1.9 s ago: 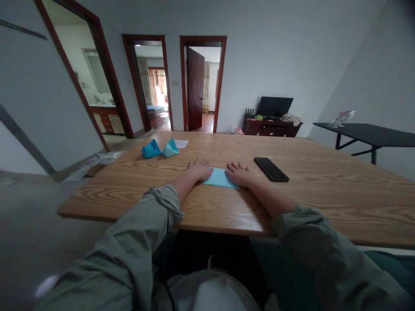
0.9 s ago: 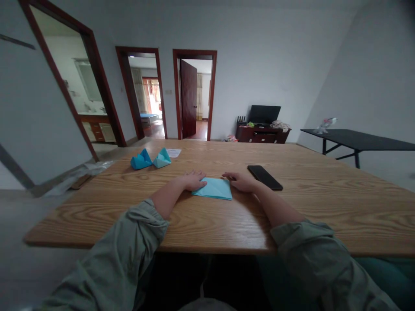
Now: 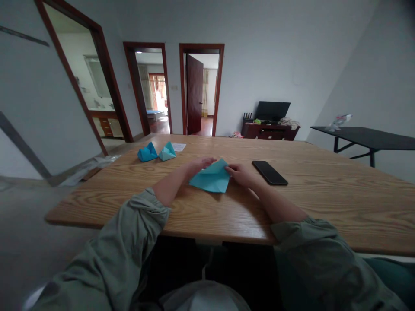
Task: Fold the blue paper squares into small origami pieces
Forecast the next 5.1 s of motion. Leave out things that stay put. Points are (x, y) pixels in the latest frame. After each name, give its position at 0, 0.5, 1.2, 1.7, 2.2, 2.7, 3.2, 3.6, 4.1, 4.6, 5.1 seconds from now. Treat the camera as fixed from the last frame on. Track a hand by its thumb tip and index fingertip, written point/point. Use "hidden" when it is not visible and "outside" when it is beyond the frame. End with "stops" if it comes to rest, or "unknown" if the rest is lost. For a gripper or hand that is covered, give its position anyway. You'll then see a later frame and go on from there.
light blue origami paper: (213, 177) (215, 164) (219, 178) (219, 181) (216, 183) (219, 184) stops
left hand: (214, 162)/(218, 163) (205, 154)/(205, 154) (203, 174)/(203, 168) (207, 177)/(212, 169) (213, 181)/(219, 173) (218, 183)/(221, 175) (221, 193)/(224, 178) (220, 197)/(225, 182) (219, 189)/(221, 178) (216, 183)/(221, 174) (219, 189)/(224, 181)
right hand: (224, 169)/(222, 174) (229, 167)/(227, 164) (233, 166)/(233, 161) (228, 176)/(224, 170) (226, 187)/(221, 176) stops

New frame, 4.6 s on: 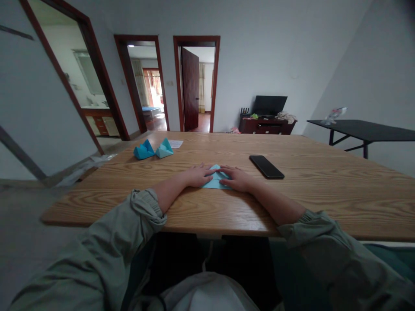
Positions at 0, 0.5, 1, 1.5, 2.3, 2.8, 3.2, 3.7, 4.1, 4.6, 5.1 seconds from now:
right hand: (221, 182)/(216, 170) (221, 177)/(217, 169) (220, 173)/(216, 165) (221, 173)/(217, 166) (226, 177)/(223, 172) (226, 171)/(227, 172) (227, 171)/(227, 155) (223, 170)/(220, 166) (221, 173)/(218, 164) (223, 174)/(220, 169) (222, 178)/(221, 175)

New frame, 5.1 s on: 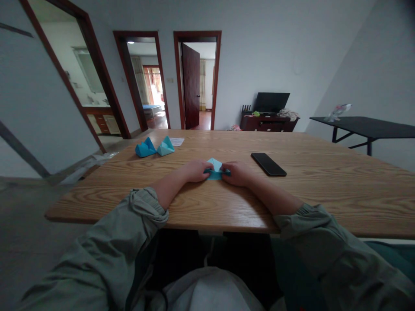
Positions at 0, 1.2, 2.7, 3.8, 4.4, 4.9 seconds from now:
light blue origami paper: (215, 170) (216, 172) (217, 161) (218, 168) stops
left hand: (209, 174)/(213, 172) (208, 172)/(213, 171) (199, 162)/(203, 162) (200, 165)/(199, 165) (209, 172)/(201, 165) (212, 174)/(205, 164)
right hand: (224, 175)/(222, 173) (226, 171)/(224, 169) (235, 165)/(230, 162) (235, 167)/(233, 161) (232, 171)/(237, 172) (228, 172)/(231, 169)

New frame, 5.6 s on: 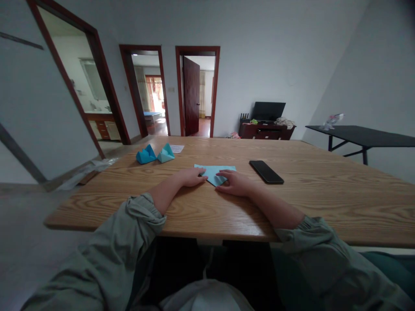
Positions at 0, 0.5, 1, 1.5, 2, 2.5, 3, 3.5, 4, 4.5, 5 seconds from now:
light blue origami paper: (214, 174) (213, 174) (213, 173) (212, 172) (213, 172) (218, 167) (220, 165) (221, 166) (221, 167) (220, 168) (217, 162)
left hand: (208, 178)/(207, 171) (197, 170)/(201, 169) (197, 171)/(198, 172) (198, 170)/(198, 170) (199, 169)/(199, 167) (203, 171)/(204, 166) (204, 171)/(207, 168) (202, 171)/(205, 168) (202, 171)/(206, 168) (207, 175)/(210, 172) (202, 172)/(205, 169)
right hand: (218, 190)/(216, 176) (220, 189)/(218, 176) (223, 191)/(216, 172) (220, 181)/(218, 179) (224, 172)/(225, 177) (229, 166)/(229, 173) (231, 163)/(232, 170) (232, 162)/(233, 170) (231, 163)/(233, 170) (230, 164)/(229, 171) (234, 167)/(237, 155)

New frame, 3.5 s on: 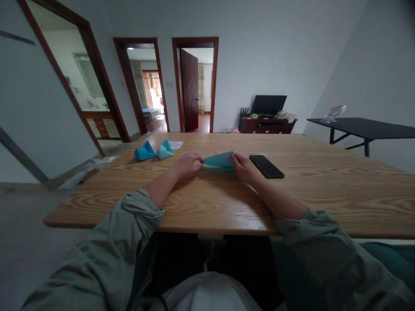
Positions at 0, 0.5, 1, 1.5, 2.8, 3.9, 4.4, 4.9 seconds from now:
left hand: (201, 166)/(204, 164) (201, 166)/(205, 164) (205, 170)/(209, 167) (201, 167)/(203, 165) (199, 165)/(201, 161) (205, 170)/(206, 164) (204, 168)/(204, 167) (200, 159)/(200, 151)
right hand: (231, 157)/(232, 165) (230, 157)/(232, 165) (229, 159)/(228, 166) (234, 162)/(236, 150) (232, 166)/(230, 164) (228, 167)/(229, 169) (229, 166)/(228, 167) (234, 158)/(233, 153)

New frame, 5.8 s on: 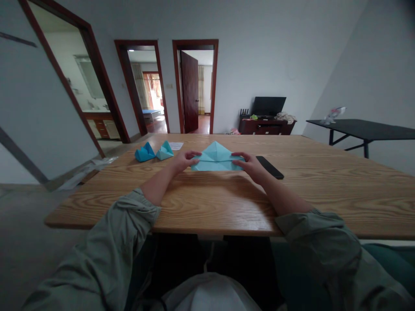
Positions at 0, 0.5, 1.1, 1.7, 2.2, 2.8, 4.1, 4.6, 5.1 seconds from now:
left hand: (201, 162)/(202, 155) (199, 162)/(202, 154) (199, 159)/(198, 159) (198, 154)/(195, 152) (199, 160)/(198, 154) (195, 161)/(200, 156) (197, 153)/(196, 156) (202, 159)/(201, 159) (198, 153)/(197, 161)
right hand: (233, 162)/(232, 156) (235, 160)/(232, 156) (232, 162)/(231, 157) (236, 157)/(237, 159) (236, 158)/(233, 156) (241, 159)/(235, 154) (234, 161)/(232, 163) stops

